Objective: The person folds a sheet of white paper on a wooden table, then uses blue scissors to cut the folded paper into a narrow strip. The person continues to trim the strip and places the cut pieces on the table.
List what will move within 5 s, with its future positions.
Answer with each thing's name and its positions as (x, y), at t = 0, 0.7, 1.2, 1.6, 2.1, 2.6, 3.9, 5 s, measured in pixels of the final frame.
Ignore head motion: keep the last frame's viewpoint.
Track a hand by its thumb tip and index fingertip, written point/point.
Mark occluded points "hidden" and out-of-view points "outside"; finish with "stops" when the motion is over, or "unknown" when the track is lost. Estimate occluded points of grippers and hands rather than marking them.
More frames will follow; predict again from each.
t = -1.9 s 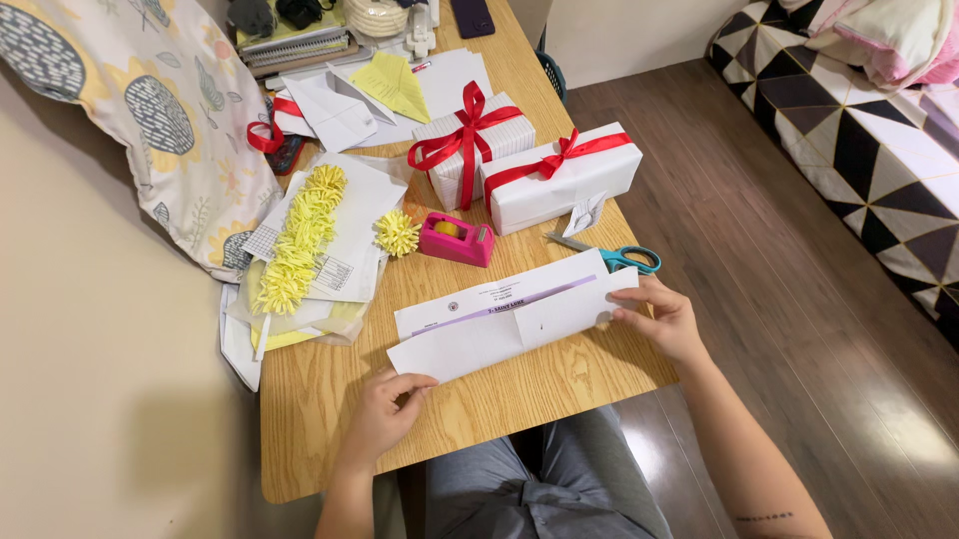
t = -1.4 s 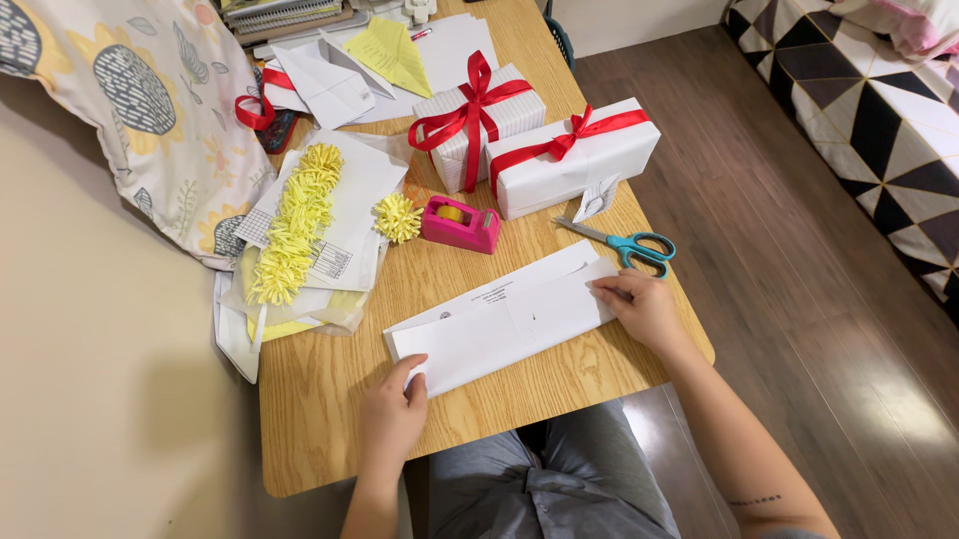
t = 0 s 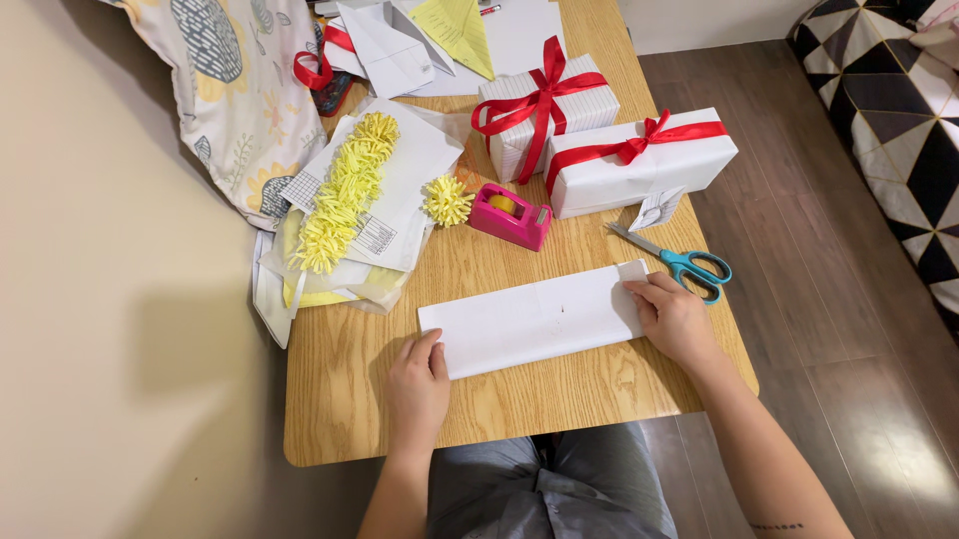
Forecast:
left hand: (438, 345)/(438, 331) (435, 342)/(435, 326) (435, 342)/(435, 325) (434, 343)/(436, 326) (434, 342)/(435, 326) (434, 343)/(432, 327) (549, 367)/(528, 314) (420, 396)/(388, 334)
right hand: (638, 298)/(629, 284) (640, 299)/(630, 284) (638, 295)/(636, 284) (640, 292)/(639, 283) (639, 287)/(639, 281) (638, 289)/(641, 280) (552, 357)/(612, 289) (676, 326)/(711, 296)

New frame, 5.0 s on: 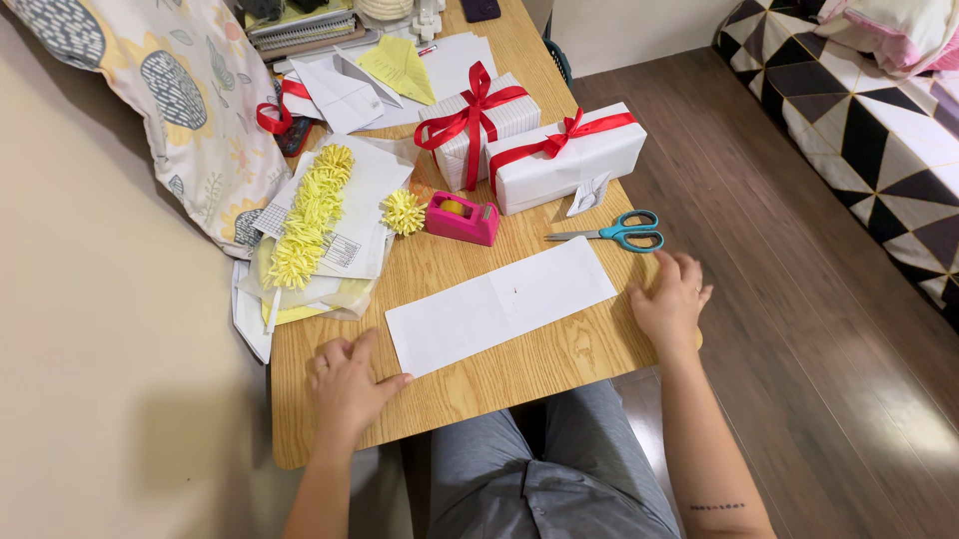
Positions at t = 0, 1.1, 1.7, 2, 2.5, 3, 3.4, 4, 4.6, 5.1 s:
white paper sheet: (501, 305) (501, 305) (488, 309) (481, 319) (468, 328) (401, 232) (408, 232) (412, 229) (447, 251) (449, 252)
blue-handled scissors: (611, 232) (611, 232) (610, 236) (608, 259) (609, 274) (553, 322) (544, 317) (541, 315) (553, 294) (551, 301)
left hand: (409, 379)/(374, 329) (431, 387)/(422, 369) (462, 342)/(449, 288) (459, 357)/(442, 298) (442, 329)/(465, 289) (410, 262)/(373, 225) (418, 260)/(379, 227) (422, 258)/(383, 225) (458, 279)/(415, 221) (442, 273)/(414, 230)
right hand: (629, 285)/(655, 254) (598, 331)/(595, 304) (643, 249)/(628, 228) (640, 271)/(625, 254) (648, 292)/(620, 260) (597, 349)/(545, 326) (587, 339)/(535, 324) (584, 338)/(533, 323) (604, 301)/(538, 303) (586, 309)/(542, 309)

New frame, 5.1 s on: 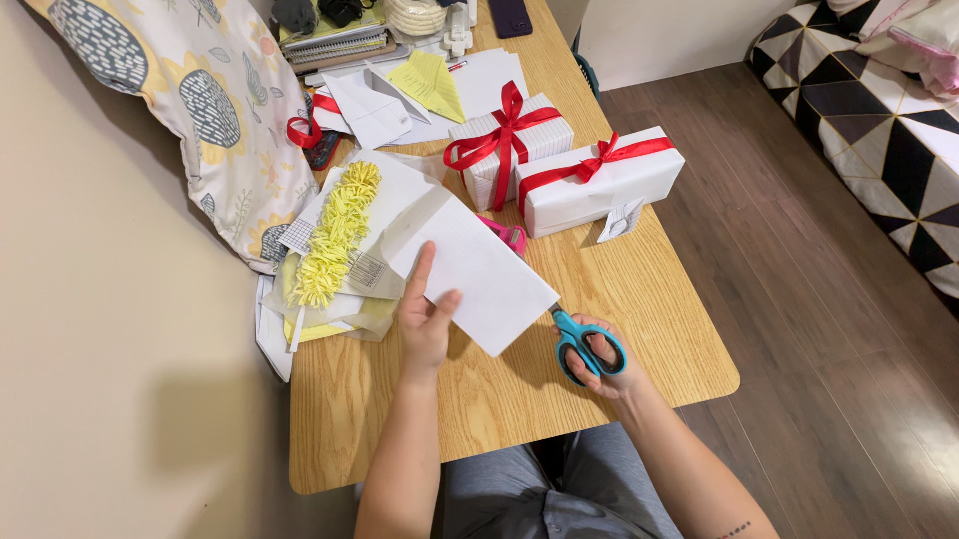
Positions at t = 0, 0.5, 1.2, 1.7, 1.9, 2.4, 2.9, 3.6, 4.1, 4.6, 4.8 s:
white paper sheet: (465, 269) (476, 288) (467, 284) (472, 287) (468, 296) (452, 277) (456, 278) (484, 290) (485, 291) (486, 293) (499, 302)
blue-handled scissors: (568, 325) (578, 322) (583, 338) (564, 328) (567, 338) (570, 349) (572, 358) (587, 321) (585, 324) (587, 326) (572, 326)
left hand: (457, 292)/(430, 247) (474, 305)/(449, 251) (454, 292)/(445, 261) (457, 298)/(430, 251) (456, 295)/(427, 251) (454, 289)/(426, 254) (453, 289)/(423, 251) (477, 304)/(463, 265) (474, 308)/(459, 265) (463, 296)/(452, 264) (470, 300)/(455, 266)
right hand: (604, 336)/(558, 331) (622, 335)/(570, 311) (605, 339)/(581, 328) (614, 341)/(563, 341) (616, 342)/(568, 351) (589, 360)/(551, 328) (605, 357)/(544, 352) (632, 340)/(568, 323) (624, 337)/(571, 323) (615, 337)/(570, 323) (610, 339)/(564, 323)

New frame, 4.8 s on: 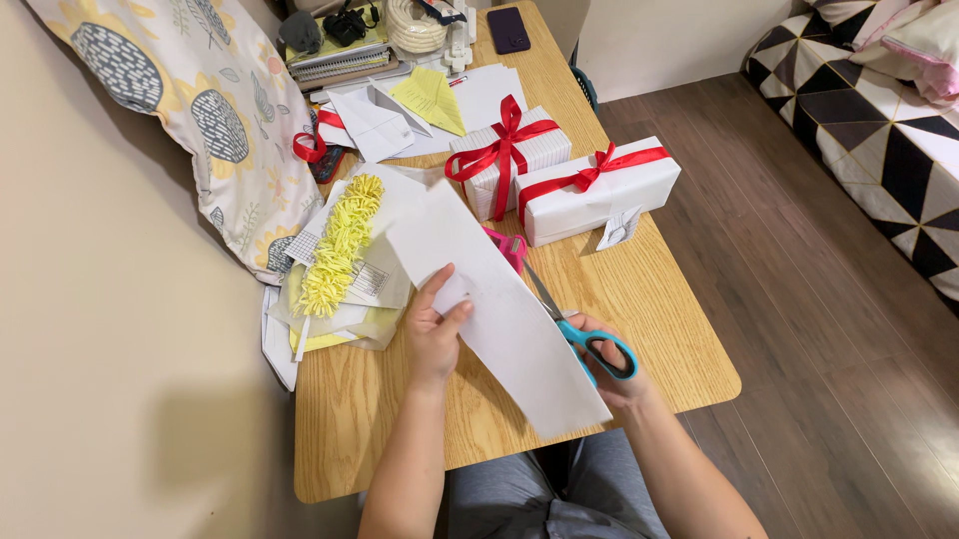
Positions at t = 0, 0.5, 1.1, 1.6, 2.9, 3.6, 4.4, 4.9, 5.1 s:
white paper sheet: (498, 307) (525, 323) (525, 324) (549, 344) (566, 361) (539, 351) (425, 302) (415, 310) (437, 297)
blue-handled scissors: (571, 331) (584, 320) (566, 330) (557, 318) (563, 315) (568, 291) (578, 296) (593, 307) (593, 307)
left hand: (469, 306)/(454, 271) (490, 307)/(486, 284) (474, 295)/(469, 271) (496, 309)/(494, 283) (512, 314)/(516, 296) (478, 305)/(465, 267) (349, 293)/(323, 271) (351, 286)/(344, 286) (380, 287)/(371, 285)
right hand: (609, 343)/(562, 328) (631, 332)/(571, 317) (606, 335)/(569, 322) (632, 322)/(584, 310) (620, 316)/(600, 322) (590, 303)/(589, 276) (609, 292)/(607, 274) (562, 324)/(563, 281) (534, 335)/(551, 261)

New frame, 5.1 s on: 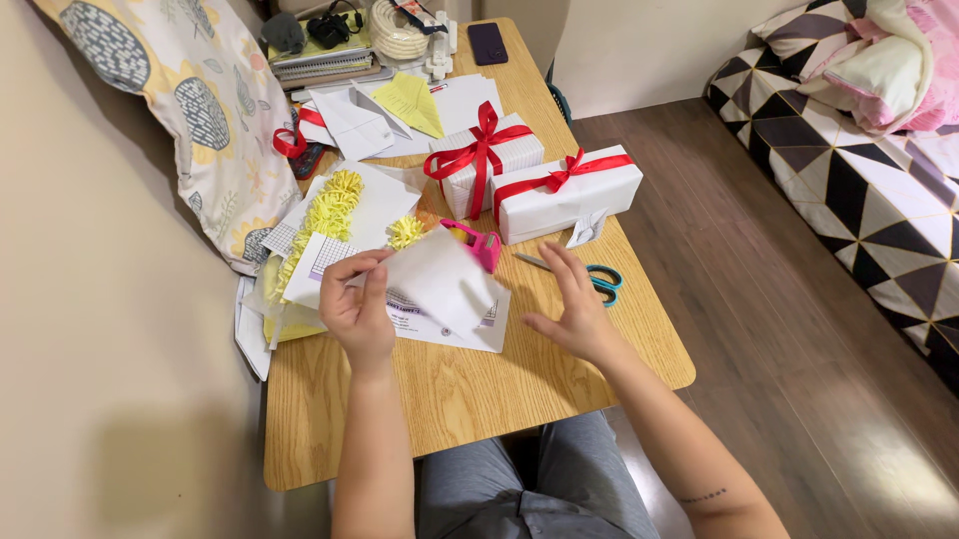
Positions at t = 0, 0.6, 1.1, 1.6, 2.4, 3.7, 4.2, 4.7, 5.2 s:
white paper sheet: (435, 279) (516, 300) (500, 307) (524, 263) (519, 312) (491, 342) (500, 337) stops
printed paper strip with purple stripe: (397, 305) (397, 305) (397, 305) (407, 286) (450, 292) stops
left hand: (380, 267)/(371, 265) (409, 347)/(422, 332) (425, 339)/(424, 332) (396, 322)/(366, 296) (444, 334)/(443, 287) (471, 363)/(462, 368) (464, 343)/(452, 344) stops
right hand: (526, 321)/(544, 249) (566, 309)/(550, 296) (523, 362)/(518, 327) (557, 308)/(554, 304) (568, 315)/(551, 302) (573, 325)/(576, 320) (561, 309)/(567, 296) (564, 309)/(570, 297) (568, 307)/(582, 295)

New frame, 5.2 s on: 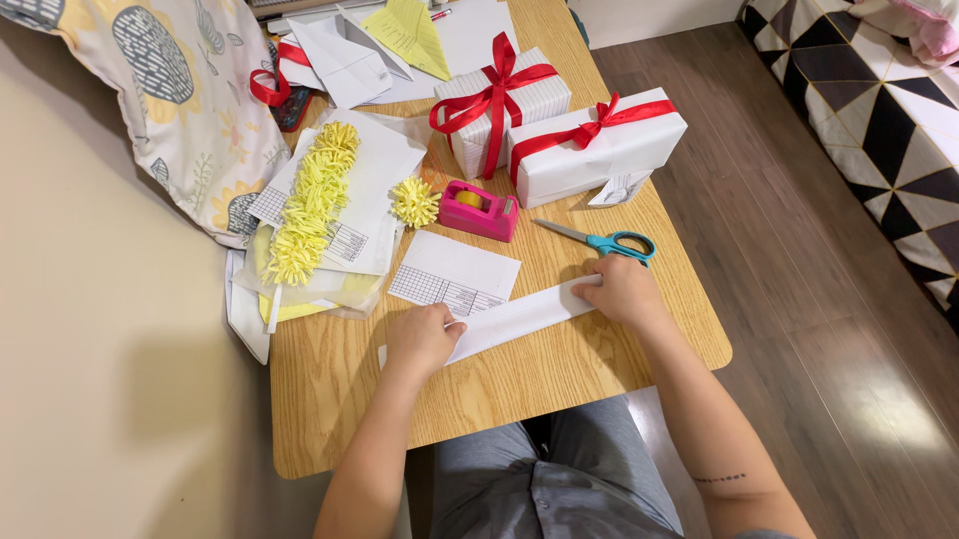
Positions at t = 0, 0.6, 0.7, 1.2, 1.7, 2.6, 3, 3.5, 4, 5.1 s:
white paper sheet: (501, 320) (499, 321) (499, 321) (492, 327) (483, 331) (514, 326) (521, 323) (520, 325) (528, 323) (530, 326)
left hand: (463, 327)/(449, 329) (461, 325)/(448, 329) (460, 324)/(447, 328) (453, 333)/(434, 328) (408, 349)/(397, 337) (443, 344)/(437, 336) (431, 346)/(425, 335) (435, 350)/(444, 334) (515, 396)/(476, 346) (437, 351)/(438, 332)
right hand: (577, 292)/(593, 278) (577, 292)/(591, 278) (576, 292)/(589, 275) (562, 296)/(557, 294) (556, 300)/(559, 297) (517, 336)/(503, 317) (529, 339)/(502, 317) (526, 340)/(501, 315) (518, 338)/(511, 312) (492, 338)/(491, 323)

